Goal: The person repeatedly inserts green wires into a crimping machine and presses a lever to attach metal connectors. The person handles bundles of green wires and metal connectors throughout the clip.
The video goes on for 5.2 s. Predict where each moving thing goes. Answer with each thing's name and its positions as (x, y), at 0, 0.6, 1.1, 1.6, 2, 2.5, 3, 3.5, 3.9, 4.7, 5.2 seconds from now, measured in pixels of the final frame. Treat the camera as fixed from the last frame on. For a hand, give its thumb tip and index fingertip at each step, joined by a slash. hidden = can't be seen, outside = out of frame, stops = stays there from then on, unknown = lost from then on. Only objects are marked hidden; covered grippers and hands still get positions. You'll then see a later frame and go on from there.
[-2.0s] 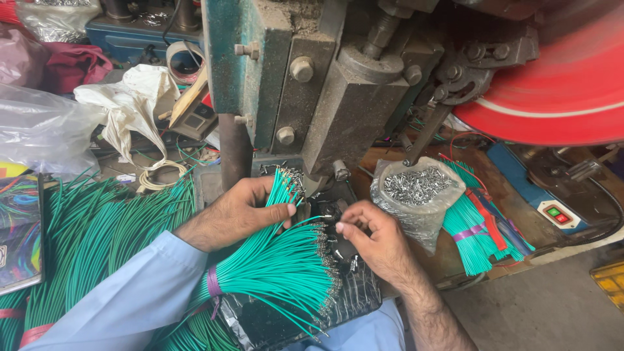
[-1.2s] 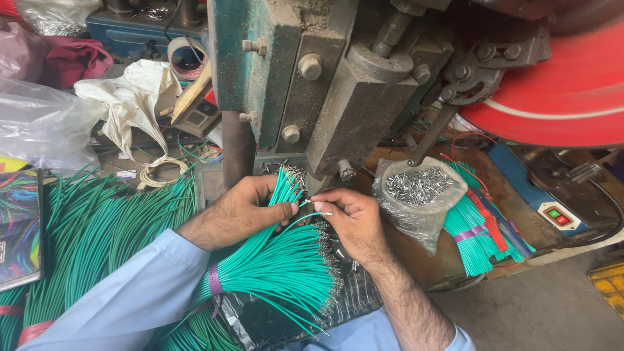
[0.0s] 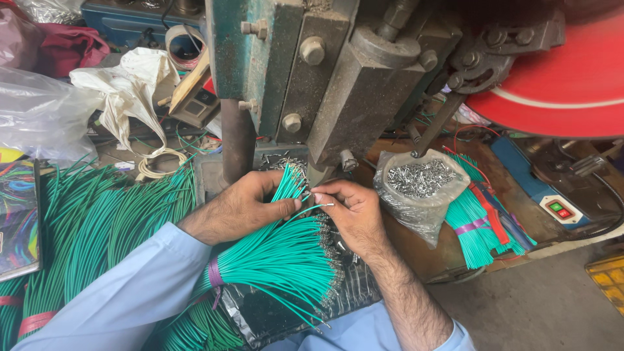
small metal connector: hidden hidden hidden hidden hidden hidden (340, 229) (335, 197) (312, 193) (310, 193) hidden
left hand: (298, 208)/(305, 203) (298, 205)/(306, 200) (296, 198)/(298, 199) (295, 198)/(298, 201) (295, 198)/(294, 202) (296, 203)/(298, 208) (293, 197)/(291, 199) (298, 204)/(302, 201) (293, 199)/(300, 200) (289, 200)/(300, 195) (298, 209)/(301, 204)
right hand: (318, 199)/(315, 191) (320, 196)/(316, 189) (318, 196)/(315, 189) (317, 196)/(314, 191) (317, 197)/(314, 193) (353, 229)/(348, 221) (345, 233)/(346, 228) (342, 198)/(341, 192) (322, 196)/(318, 190) (317, 197)/(315, 192) (346, 245)/(343, 237)

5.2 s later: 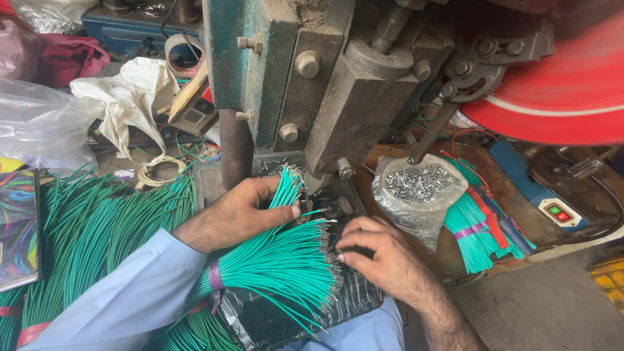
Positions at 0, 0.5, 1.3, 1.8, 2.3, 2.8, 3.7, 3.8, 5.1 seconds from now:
small metal connector: (337, 253) (332, 212) (305, 201) (304, 200) hidden hidden hidden hidden hidden
small metal connector: hidden hidden hidden hidden hidden (350, 246) (313, 200) stops
left hand: (296, 215)/(299, 211) (295, 212)/(298, 210) (294, 206)/(297, 209) stops
right hand: (345, 251)/(342, 243) (346, 207)/(340, 200) (315, 205)/(311, 197) (314, 204)/(310, 198) (346, 201)/(346, 182) (352, 252)/(356, 243) (322, 203)/(318, 196) (321, 202)/(317, 197) (315, 205)/(311, 197)

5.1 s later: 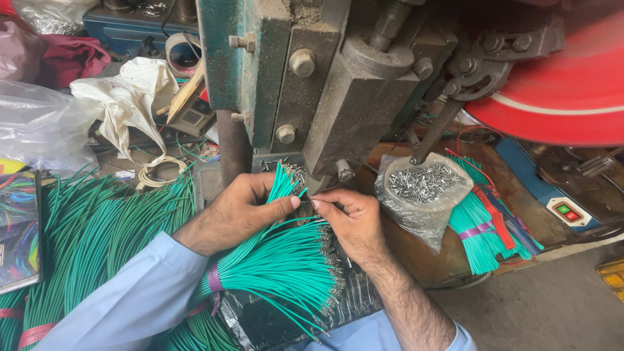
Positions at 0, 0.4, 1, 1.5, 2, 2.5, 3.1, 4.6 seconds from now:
small metal connector: hidden hidden hidden (347, 248) (343, 248) (310, 202) (308, 201) hidden
right hand: (316, 205)/(313, 197) (324, 197)/(321, 190) (319, 202)/(317, 197) (359, 234)/(356, 226) (347, 248)/(347, 241) (325, 206)/(318, 197) (316, 204)/(311, 199) (322, 204)/(317, 196)

